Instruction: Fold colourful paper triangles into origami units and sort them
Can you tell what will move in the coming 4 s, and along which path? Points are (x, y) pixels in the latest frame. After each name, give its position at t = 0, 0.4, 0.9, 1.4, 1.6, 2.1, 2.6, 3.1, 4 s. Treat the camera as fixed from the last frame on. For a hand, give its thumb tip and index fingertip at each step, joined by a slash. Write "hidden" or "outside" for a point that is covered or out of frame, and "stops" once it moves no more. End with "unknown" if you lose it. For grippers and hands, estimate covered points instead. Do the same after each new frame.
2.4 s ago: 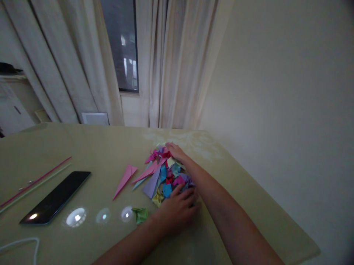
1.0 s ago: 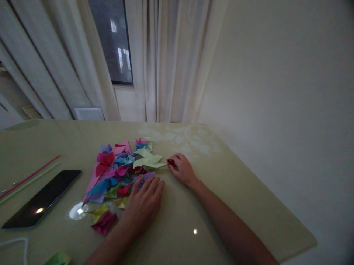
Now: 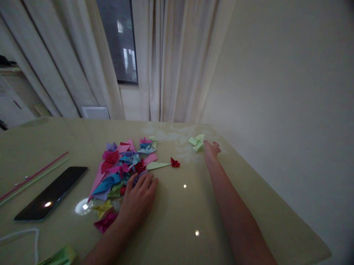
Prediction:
pale green paper pinwheel: (197, 142) (204, 146) stops
dark red origami piece: (175, 163) (175, 163) (181, 180) (174, 187) (176, 190) hidden hidden hidden hidden
lilac origami crane: (139, 176) (141, 175) (144, 173) (147, 172) (163, 177) (175, 183) (175, 183) (174, 185) (170, 193)
left hand: (148, 187)/(157, 182) (150, 183)/(156, 173) (147, 183)/(149, 179) (145, 177)/(147, 175) (156, 189)/(159, 190) (165, 193)/(168, 182) (163, 192)/(170, 188) (163, 194)/(170, 189) (166, 190)/(166, 190)
right hand: (203, 139)/(207, 137) (175, 156)/(177, 151) (182, 185)/(178, 180) (173, 184)/(172, 179) (174, 188)/(172, 170) (175, 188)/(173, 181) (175, 190)/(174, 189) (174, 195)/(176, 197) (175, 190)/(171, 189)

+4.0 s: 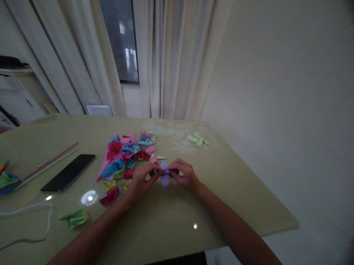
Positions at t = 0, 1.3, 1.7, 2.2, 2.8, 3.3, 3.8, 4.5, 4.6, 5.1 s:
dark red origami piece: hidden (192, 183) (186, 178) (182, 174) stops
lilac origami crane: (165, 174) (191, 156) (191, 156) stops
small pink origami crane: (153, 159) (153, 159) (153, 159) (164, 161) (177, 163) (180, 159) (204, 154) (197, 155) stops
blue origami piece: (139, 172) (139, 172) (139, 172) (139, 172) (139, 172) (139, 172) (139, 172) (139, 172) (139, 172) (179, 166)
dark red origami piece: (144, 155) (144, 155) (144, 155) (144, 155) (144, 155) (144, 155) (144, 155) (148, 158) (151, 156) (172, 168)
left hand: (161, 171)/(161, 171) (185, 188)/(191, 183) (181, 180)/(188, 179) (154, 162)/(154, 159) (175, 164)/(174, 161) (172, 161)/(171, 158) (150, 167)/(150, 169) (146, 156)/(147, 157) (150, 156)/(151, 157) (154, 163)/(156, 158)
right hand: (169, 171)/(166, 171) (195, 154)/(193, 153) (194, 154)/(192, 153) (192, 154)/(190, 152) (177, 166)/(174, 159) (182, 161)/(180, 161) (204, 153)/(204, 154) (201, 155)/(198, 154) (205, 154)/(201, 149) (176, 168)/(172, 160)

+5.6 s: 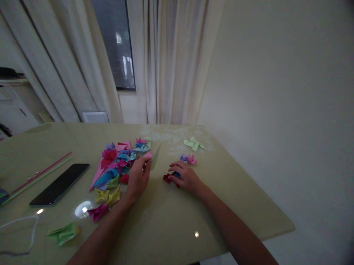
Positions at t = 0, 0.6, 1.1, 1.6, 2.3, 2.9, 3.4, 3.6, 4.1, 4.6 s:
pale green paper plane: (155, 157) (180, 163) (194, 200) (175, 221) (188, 225) (188, 225) (188, 225) (189, 226) (193, 228) (196, 230)
pink paper plane: (148, 155) (147, 156) (155, 168) (155, 169) (170, 170) (193, 206) (191, 217) (188, 220) (181, 220) (176, 222)
dark magenta origami piece: (98, 213) (98, 213) (98, 213) (98, 213) (98, 213) (98, 213) (98, 213) (98, 213) (125, 197) (144, 173)
yellow origami piece: (113, 197) (113, 197) (113, 197) (113, 197) (113, 197) (113, 197) (113, 197) (113, 197) (128, 187) (128, 183)
left hand: (150, 161)/(152, 161) (152, 167)/(154, 162) (153, 170)/(154, 168) (152, 172)/(152, 172) (172, 175)/(180, 178) (191, 209)/(195, 193) (185, 201)/(188, 202) (153, 187)/(156, 179) (128, 203)/(128, 181) (146, 173)/(147, 172)
right hand: (169, 177)/(168, 172) (183, 166)/(183, 158) (199, 199)/(199, 196) (186, 211)/(182, 204) (194, 205)/(190, 200) (209, 206)/(198, 209) (197, 206)/(198, 202) (197, 207)/(199, 205) (191, 210)/(193, 204) (182, 222)/(182, 215)

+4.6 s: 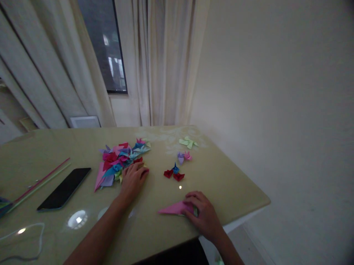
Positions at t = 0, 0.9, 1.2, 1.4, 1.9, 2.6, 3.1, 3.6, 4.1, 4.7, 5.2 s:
dark magenta origami piece: (145, 172) (155, 175) (167, 165) (194, 148) (184, 165) (185, 169) (186, 171) stops
yellow origami piece: (132, 181) (132, 174) (140, 171) (145, 169) (145, 169) (160, 169) (189, 165) stops
bright red origami piece: (127, 180) (127, 180) (127, 180) (127, 180) (127, 180) (127, 180) (145, 172) (159, 172) (167, 160) (167, 166) (167, 166)
small green origami piece: (119, 183) (119, 183) (119, 183) (119, 183) (119, 183) (119, 183) hidden hidden hidden (155, 176) (193, 149)
left hand: (147, 172)/(147, 171) (158, 176)/(157, 174) (152, 174)/(155, 168) (141, 175)/(143, 170) (143, 174)/(144, 172) (157, 178)/(158, 175) (143, 175)/(147, 169) (155, 177)/(157, 174) (149, 174)/(145, 165) (157, 179)/(158, 167) (131, 172)/(130, 165)
right hand: (183, 209)/(182, 203) (158, 179)/(158, 177) (172, 164)/(171, 165) (196, 149)/(196, 151) (187, 162)/(188, 165) (167, 171)/(166, 172) (192, 165)/(192, 166) (163, 178)/(164, 169) (171, 162)/(168, 160) (159, 177)/(156, 176) (197, 152)/(195, 153)

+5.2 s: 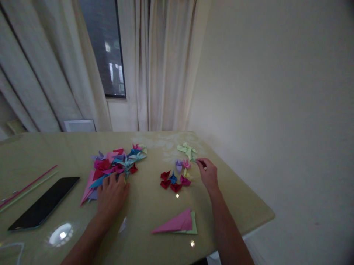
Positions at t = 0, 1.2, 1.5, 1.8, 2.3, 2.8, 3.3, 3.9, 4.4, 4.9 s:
small green origami piece: (192, 157) (193, 175) stops
yellow origami piece: hidden (154, 190) (172, 168) (174, 173) stops
small green origami piece: hidden hidden (145, 184) (149, 183) (179, 163) (193, 169) (199, 174) stops
light blue origami piece: (127, 173) (127, 173) (127, 173) (127, 173) (139, 179) (150, 185) (151, 184) (153, 184) hidden hidden
bright pink origami crane: (118, 169) (118, 169) (118, 169) (118, 169) (118, 169) (118, 169) (123, 168) (134, 171) (153, 178) (153, 180)
left hand: (125, 181)/(124, 173) (151, 191)/(153, 186) (146, 187)/(146, 186) (147, 185)/(148, 183) (135, 181)/(135, 171) (145, 186)/(148, 189) (132, 175)/(131, 166) (132, 171)/(130, 164) (153, 183)/(153, 180) (155, 185)/(157, 184)
right hand: (197, 160)/(195, 161) (156, 198)/(155, 194) (176, 170)/(172, 169) (176, 170)/(175, 170) (185, 165)/(182, 164) (188, 164)/(189, 166) (157, 185)/(157, 185) (155, 187)/(155, 181) (156, 187)/(155, 180) (158, 184)/(156, 181)

